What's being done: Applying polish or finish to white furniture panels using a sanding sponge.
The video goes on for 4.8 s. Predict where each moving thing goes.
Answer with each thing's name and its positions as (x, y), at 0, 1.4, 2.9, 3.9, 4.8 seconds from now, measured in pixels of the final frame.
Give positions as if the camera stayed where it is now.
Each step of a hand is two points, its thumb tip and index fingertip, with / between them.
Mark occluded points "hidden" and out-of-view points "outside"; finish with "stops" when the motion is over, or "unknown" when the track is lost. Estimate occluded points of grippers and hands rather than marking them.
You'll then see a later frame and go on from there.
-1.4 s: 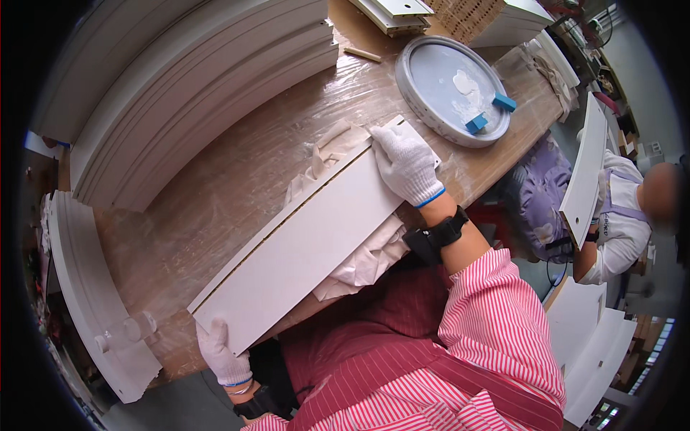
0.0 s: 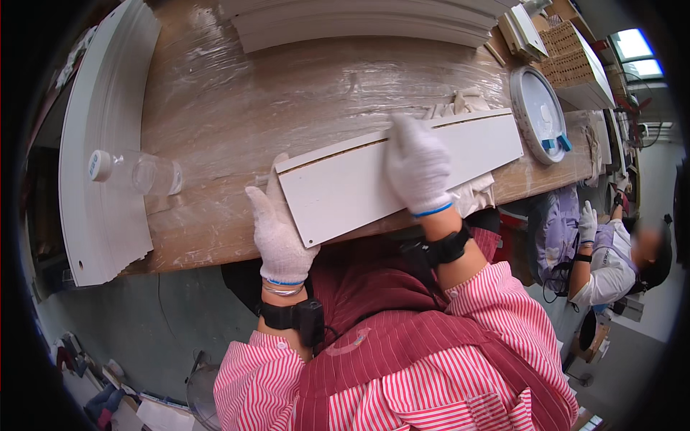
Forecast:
white grooved furniture panel: (401, 172) (399, 171) (405, 157) (393, 159) (403, 164)
thin metal scraper blade: hidden (287, 202) (306, 170) (513, 119) (445, 130)
left hand: (243, 190)/(291, 155) (236, 188)/(295, 149) (262, 184)/(288, 153) (275, 210)/(258, 171) (293, 205)/(273, 165)
right hand: (393, 134)/(395, 119) (308, 213)/(295, 201) (330, 192)/(323, 176) (506, 126)/(507, 122) (445, 147)/(447, 132)

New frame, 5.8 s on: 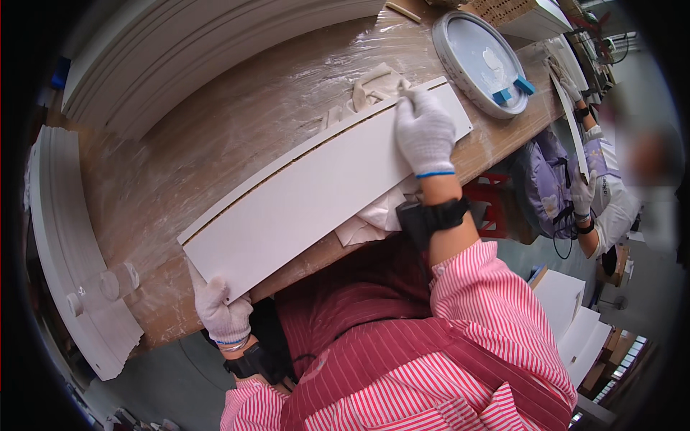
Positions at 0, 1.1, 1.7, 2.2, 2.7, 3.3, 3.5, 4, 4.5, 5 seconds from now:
white grooved furniture panel: (318, 189) (317, 162) (327, 184) (323, 183) (319, 193) (324, 186) (324, 190) (339, 185) (333, 189) (305, 169)
thin metal scraper blade: (402, 88) (396, 215) (459, 121) (455, 101) (415, 74) (417, 72) hidden hidden hidden (410, 114)
left hand: (218, 279)/(197, 241) (209, 301)/(208, 272) (211, 288)/(207, 276) (213, 291)/(207, 277) (214, 291)/(209, 276) (217, 291)/(212, 275) (220, 289)/(211, 272) (201, 290)/(210, 268) (182, 290)/(208, 254) (185, 271)/(199, 249)
right hand: (403, 101)/(406, 94) (402, 224)/(389, 220) (464, 120)/(465, 122) (459, 102)/(459, 98) (419, 84)/(420, 81) (421, 81)/(420, 76) (348, 153)/(340, 139) (273, 213)/(270, 210) (263, 224)/(262, 218) (414, 125)/(414, 122)

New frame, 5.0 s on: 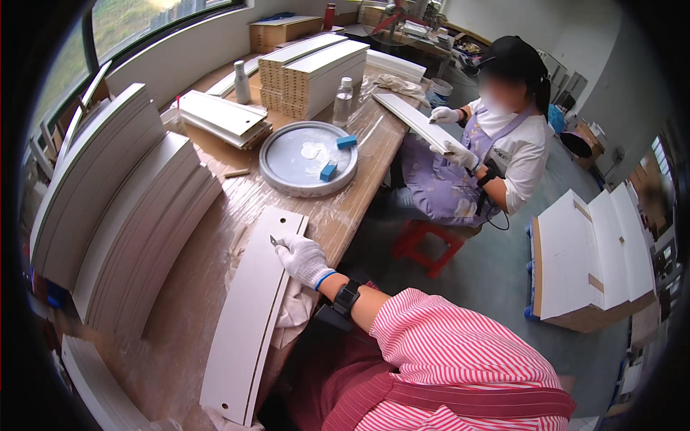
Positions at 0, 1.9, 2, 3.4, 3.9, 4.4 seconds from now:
white grooved furniture panel: (250, 315) (226, 308) (226, 308) (231, 301) (231, 303) (250, 309)
thin metal scraper blade: (274, 241) (277, 241) (277, 241) (279, 239) (280, 238) (287, 224)
left hand: (209, 412)/(213, 397) (216, 406)/(196, 394) (215, 407)/(195, 394) (222, 413)/(203, 399) (210, 409)/(201, 401) (208, 402)/(210, 390)
right hand: (279, 247)/(282, 243) (288, 254)/(284, 246) (288, 254)/(284, 246) (288, 251)/(286, 242) (288, 250)/(284, 240) (294, 235)/(290, 228)

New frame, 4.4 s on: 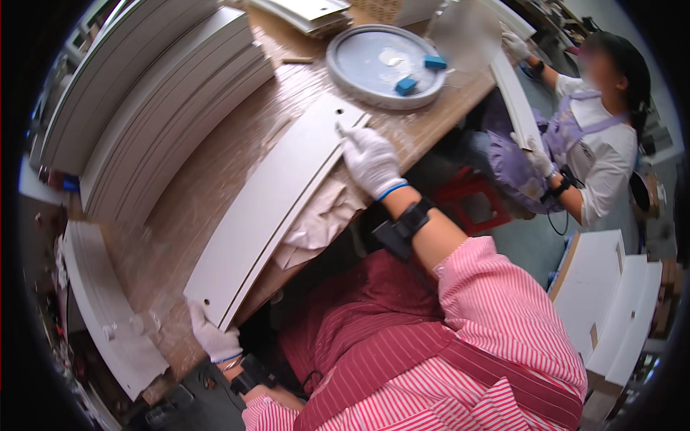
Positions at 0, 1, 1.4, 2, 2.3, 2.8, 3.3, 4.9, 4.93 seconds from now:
white grooved furniture panel: (270, 210) (251, 231) (264, 210) (253, 233) (245, 234) (240, 240) (246, 238) (274, 225) (272, 225)
thin metal scraper blade: (340, 128) (213, 252) (219, 234) (228, 205) (225, 231) (223, 274) (233, 332) (396, 113) (394, 113)
left hand: (194, 303)/(201, 289) (184, 318)/(202, 276) (185, 317)/(200, 278) (186, 319)/(201, 278) (182, 322)/(194, 280) (185, 319)/(198, 276) (183, 319)/(202, 275) (199, 322)/(185, 309) (198, 322)/(185, 309)
right hand: (343, 142)/(342, 133) (222, 272)/(213, 265) (220, 296)/(213, 285) (228, 232)/(222, 218) (198, 307)/(191, 300) (232, 294)/(214, 287) (248, 330)/(232, 326) (395, 119)/(399, 107) (393, 119)/(399, 106)

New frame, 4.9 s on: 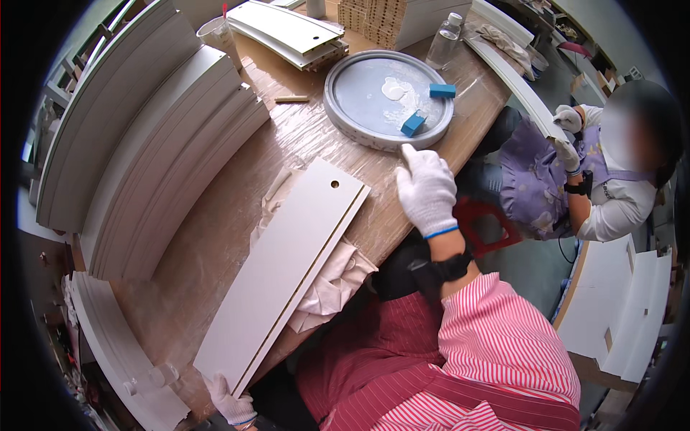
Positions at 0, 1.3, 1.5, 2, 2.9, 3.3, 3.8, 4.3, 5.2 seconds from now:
white grooved furniture panel: (280, 275) (274, 284) (275, 287) (286, 279) (290, 271) (292, 272) (294, 270) (279, 283) (225, 363)
thin metal scraper blade: (403, 158) (409, 180) stops
blue sanding sponge block: (413, 124) (406, 86) (409, 88) (406, 128) (380, 189) (390, 173) (366, 225) (317, 293) (255, 409)
left hand: (215, 375)/(200, 361) (237, 400)/(208, 378) (222, 390)/(209, 379) (210, 376)/(207, 366) (211, 375)/(207, 365) (212, 374)/(207, 364) (213, 371)/(208, 361) (206, 370)/(208, 355) (191, 393)/(203, 354)
right hand: (403, 167)/(408, 150) (400, 94)/(407, 79) (406, 95)/(412, 80) (397, 143)/(406, 121) (375, 196)/(378, 172) (382, 181)/(391, 159) (357, 235)/(362, 211) (311, 301)/(305, 285) (264, 410)/(234, 414)

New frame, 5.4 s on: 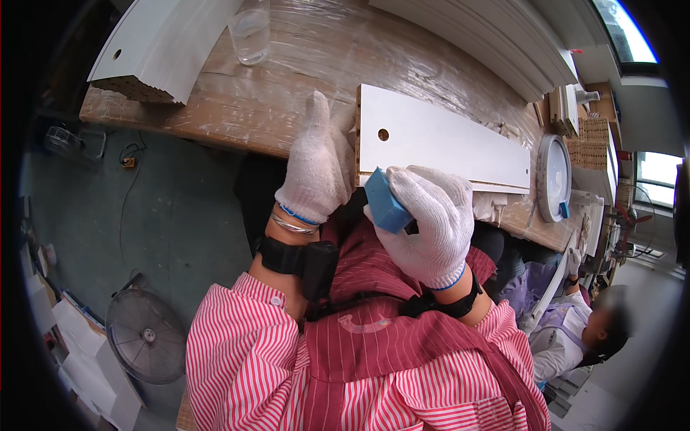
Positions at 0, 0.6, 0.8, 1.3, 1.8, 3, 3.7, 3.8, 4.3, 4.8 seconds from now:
white grooved furniture panel: (455, 149) (495, 166) (508, 163) (493, 152) (437, 129) hidden hidden hidden (471, 151) (471, 150)
blue sanding sponge block: (387, 200) (419, 104) (441, 98) (486, 119) (526, 119) (543, 166) (526, 163) (523, 160) (519, 155) (520, 155)
left hand: (306, 92)/(380, 101) (398, 150)/(395, 112) (400, 157)/(396, 114) (349, 126)/(343, 83) (320, 117)/(300, 66) unknown
right hand: (374, 214)/(388, 183) (407, 121)/(439, 76) (420, 108)/(458, 64) (470, 128)/(517, 107) (519, 121)/(534, 119) (547, 169)/(539, 160) (532, 162)/(523, 156) (529, 159)/(522, 153) (524, 155)/(519, 150) (524, 154)/(519, 149)

